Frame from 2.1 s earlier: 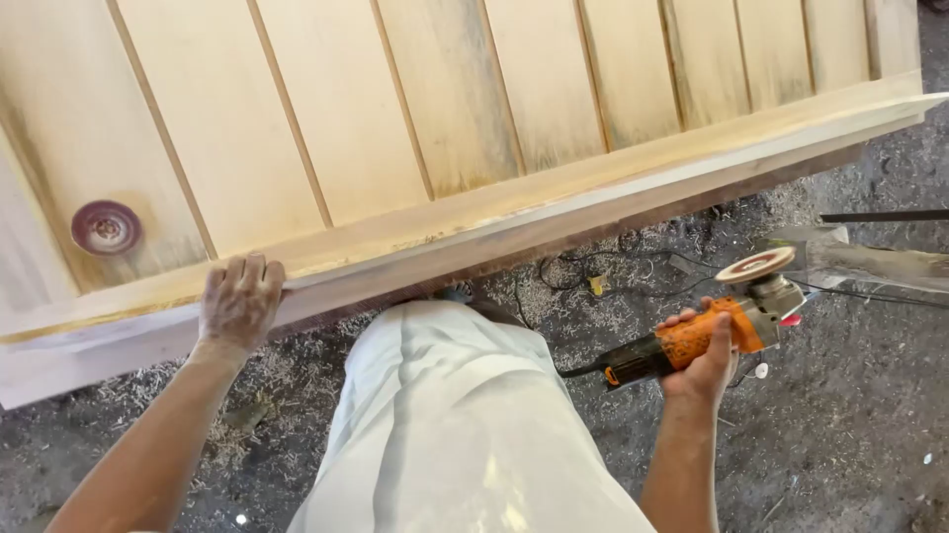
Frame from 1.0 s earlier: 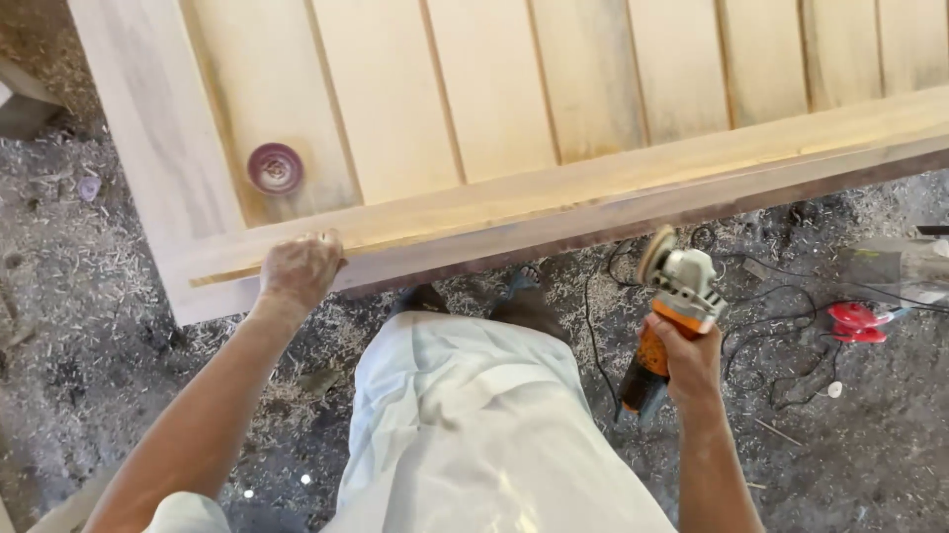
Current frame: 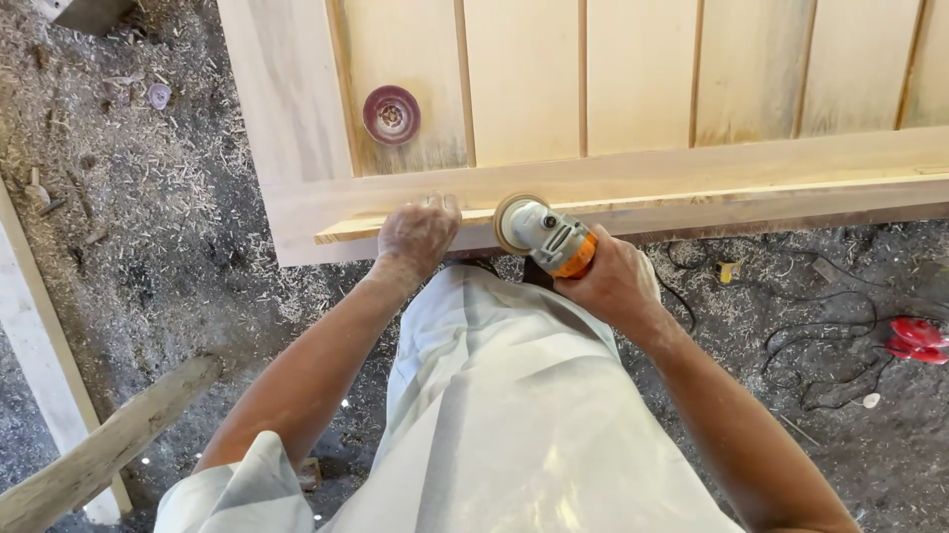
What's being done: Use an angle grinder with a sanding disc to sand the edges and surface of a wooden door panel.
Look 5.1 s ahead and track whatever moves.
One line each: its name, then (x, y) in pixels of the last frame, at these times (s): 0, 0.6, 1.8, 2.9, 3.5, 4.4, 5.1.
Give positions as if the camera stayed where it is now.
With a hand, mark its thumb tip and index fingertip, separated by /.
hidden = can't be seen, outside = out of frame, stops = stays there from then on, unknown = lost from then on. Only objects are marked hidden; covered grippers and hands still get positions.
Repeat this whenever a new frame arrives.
orange angle grinder: (560, 246) (592, 245) (528, 234) (556, 233) (565, 227) (539, 234) (561, 230)
long thin wooden strip: (645, 204) (646, 199) (605, 206) stops
left hand: (440, 218)/(441, 214) (429, 210)/(427, 216) (407, 218)/(404, 223) (406, 214)/(397, 225) (402, 216)/(395, 228) (405, 216)/(397, 222) (404, 216)/(395, 231)
right hand: (554, 278)/(582, 253) (587, 275)/(614, 249) (519, 262)/(544, 233) (554, 268)/(570, 222) (565, 261)/(582, 222) (538, 266)/(554, 229) (560, 267)/(574, 219)

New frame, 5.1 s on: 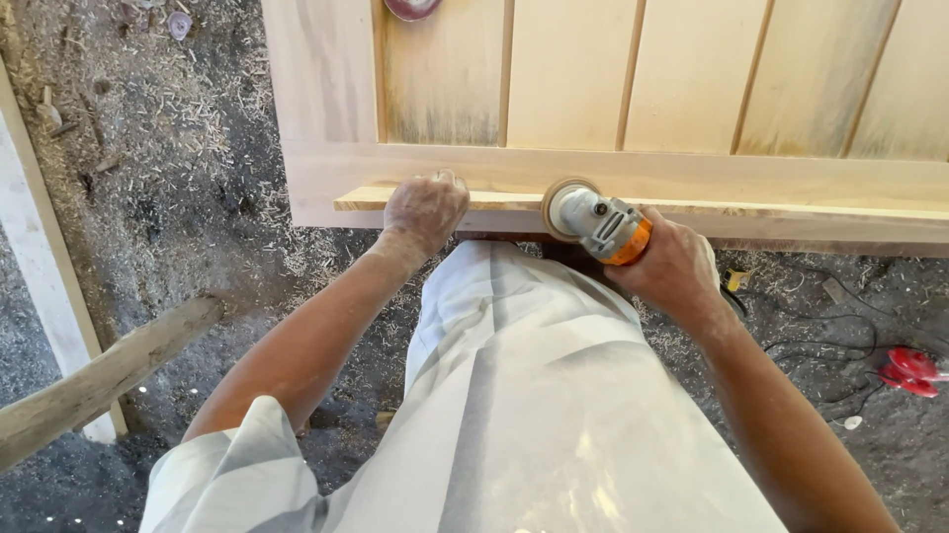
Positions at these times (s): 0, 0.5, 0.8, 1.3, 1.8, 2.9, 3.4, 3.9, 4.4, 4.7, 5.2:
orange angle grinder: (611, 230) (618, 235) (588, 234) (595, 235) (669, 235) (599, 235) (658, 232) (721, 243) (743, 252) (624, 234) (679, 233)
long thin wooden strip: (655, 207) (667, 209) (653, 209) (671, 210) (689, 206) (665, 200) (681, 200) (641, 205) (648, 202) (658, 200) (682, 198)
left hand: (445, 195)/(434, 209) (447, 197)/(438, 203) (448, 199)/(438, 209) (446, 200)/(438, 212) (443, 203)/(441, 206) (444, 193)/(437, 200) (435, 189)/(423, 201) (422, 185)/(406, 197) (425, 184)/(412, 195) (421, 185)/(410, 197) (415, 186)/(401, 201)
right hand: (605, 268)/(626, 220) (608, 271)/(634, 229) (583, 268)/(611, 236) (586, 268)/(615, 237) (657, 267)/(690, 237) (591, 263)/(620, 236) (651, 265)/(677, 233) (712, 275)/(744, 251) (733, 283)/(770, 255) (620, 267)/(645, 234) (672, 264)/(700, 236)

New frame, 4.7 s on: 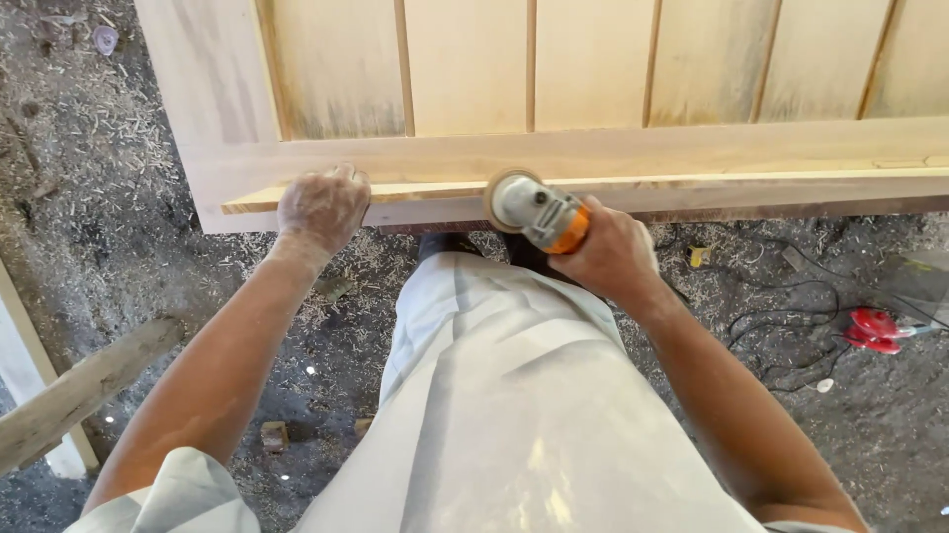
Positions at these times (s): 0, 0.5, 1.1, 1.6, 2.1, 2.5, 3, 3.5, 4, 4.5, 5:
orange angle grinder: (552, 221) (609, 215) (687, 231) (464, 221) (310, 227) (303, 234) (309, 229) (359, 223) (324, 232) (310, 228) (381, 222)
long thin wooden strip: (590, 184) (614, 180) (562, 198) (535, 196) (517, 201) (512, 197) (504, 200) (522, 201) (498, 198) (496, 197) (511, 191)
left hand: (350, 186)/(339, 200) (344, 188)/(331, 204) (341, 211)/(322, 208) (285, 210)/(286, 197) (307, 207)/(289, 186) (313, 206)/(299, 191) (304, 203)/(294, 189) (297, 202)/(287, 184) (310, 208)/(290, 183) (311, 201)/(292, 184) (298, 197)/(290, 185)
right hand: (550, 255)/(573, 219) (605, 248)/(630, 217) (666, 264)/(694, 233) (465, 263)/(483, 219) (327, 263)/(339, 221) (316, 268)/(328, 223) (325, 266)/(336, 221) (362, 261)/(381, 217) (334, 270)/(346, 222) (323, 271)/(336, 220) (386, 259)/(406, 216)

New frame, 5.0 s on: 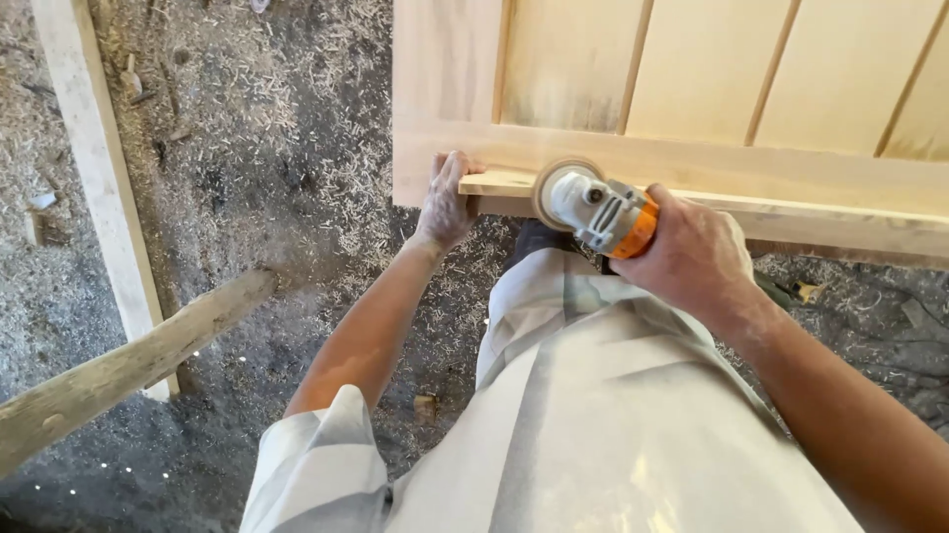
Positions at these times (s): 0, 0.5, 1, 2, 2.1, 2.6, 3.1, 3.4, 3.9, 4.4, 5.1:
orange angle grinder: (615, 219) (536, 225) (569, 231) (673, 242) (683, 241) (784, 242) (596, 223) (526, 209) (553, 215) (638, 224) (750, 238)
long thin wooden strip: (719, 204) (696, 204) (702, 203) (729, 202) (733, 203) (680, 198) (696, 203) (676, 201) (684, 202) (730, 201) (757, 201)
left hand: (481, 181)/(480, 168) (494, 195)/(479, 174) (482, 182)/(478, 167) (478, 175)/(477, 168) (483, 178)/(478, 168) (473, 172)/(469, 165) (467, 177)/(464, 169) (488, 202)/(470, 167) (468, 180)/(465, 170) (455, 172)/(452, 168) (452, 174)/(449, 166)
right hand: (614, 257)/(645, 217) (544, 262)/(571, 222) (566, 265)/(598, 224) (671, 273)/(706, 249) (676, 277)/(714, 248) (768, 285)/(807, 245) (600, 259)/(624, 215) (537, 246)/(560, 204) (556, 249)/(583, 212) (627, 258)/(668, 228) (742, 270)/(778, 247)

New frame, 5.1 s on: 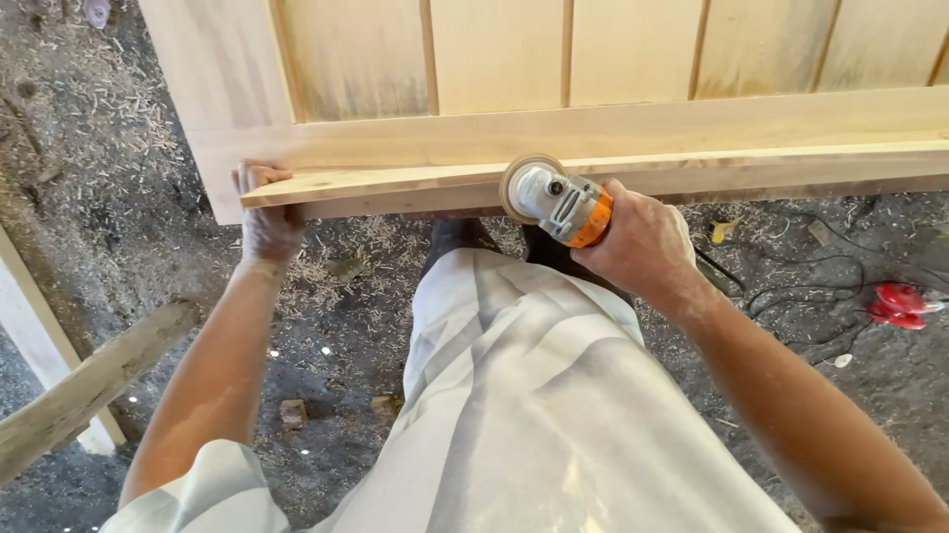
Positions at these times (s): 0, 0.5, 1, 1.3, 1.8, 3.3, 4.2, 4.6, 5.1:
orange angle grinder: (574, 209) (653, 200) (713, 204) (751, 206) (782, 211) (625, 199) (462, 200) (287, 210) (357, 216)
long thin wooden strip: (605, 166) (644, 165) (600, 173) (597, 170) (589, 165) (623, 156) (572, 176) (519, 177) (557, 173)
left hand: (294, 183)/(283, 176) (297, 178)/(278, 180) (282, 183)/(269, 181) (268, 184)/(257, 185) (287, 198)/(256, 167) (461, 157)/(449, 157) (300, 196)/(297, 178) (306, 190)/(292, 180) (276, 183)/(263, 175)
right hand: (572, 242)/(601, 214) (646, 232)/(683, 206) (705, 242)/(742, 210) (744, 242)/(781, 217) (758, 246)/(796, 208) (627, 238)/(645, 195) (467, 247)/(474, 190) (314, 246)/(319, 198) (381, 247)/(389, 206)

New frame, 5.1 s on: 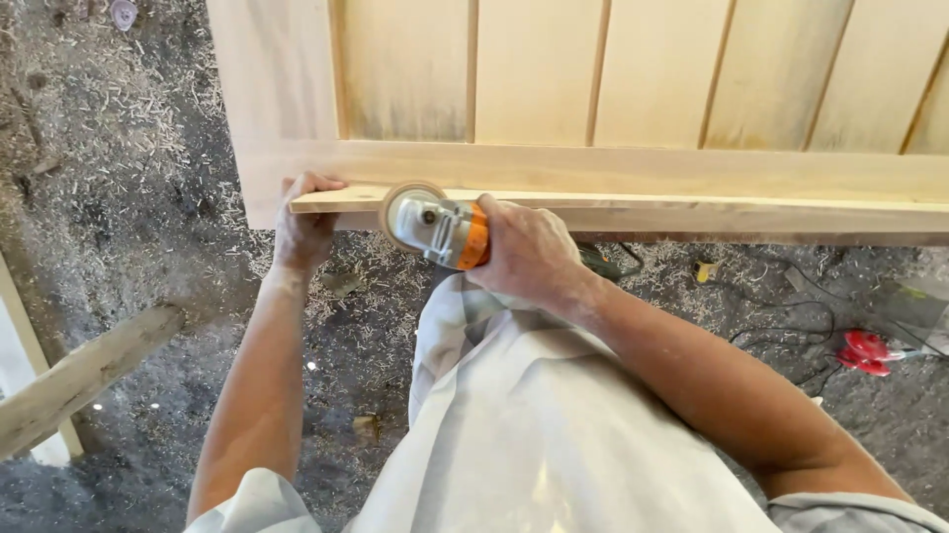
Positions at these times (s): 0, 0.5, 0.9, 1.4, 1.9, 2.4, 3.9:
orange angle grinder: (452, 234) (577, 232) (636, 226) (691, 229) (754, 234) (848, 260) (675, 234)
long thin wooden strip: (623, 203) (630, 196) (634, 196) (586, 200) (598, 203) (614, 215) (592, 201)
left hand: (349, 196)/(340, 188) (349, 199)/(339, 187) (346, 191)/(334, 187) (324, 199)/(311, 196) (306, 208)/(296, 202) (319, 218)/(313, 200) (486, 195)/(482, 186)
right hand: (473, 265)/(484, 226) (581, 264)/(604, 227) (643, 259)/(668, 229) (695, 262)/(718, 231) (748, 266)/(784, 241) (839, 302)/(868, 262) (670, 266)/(698, 232)

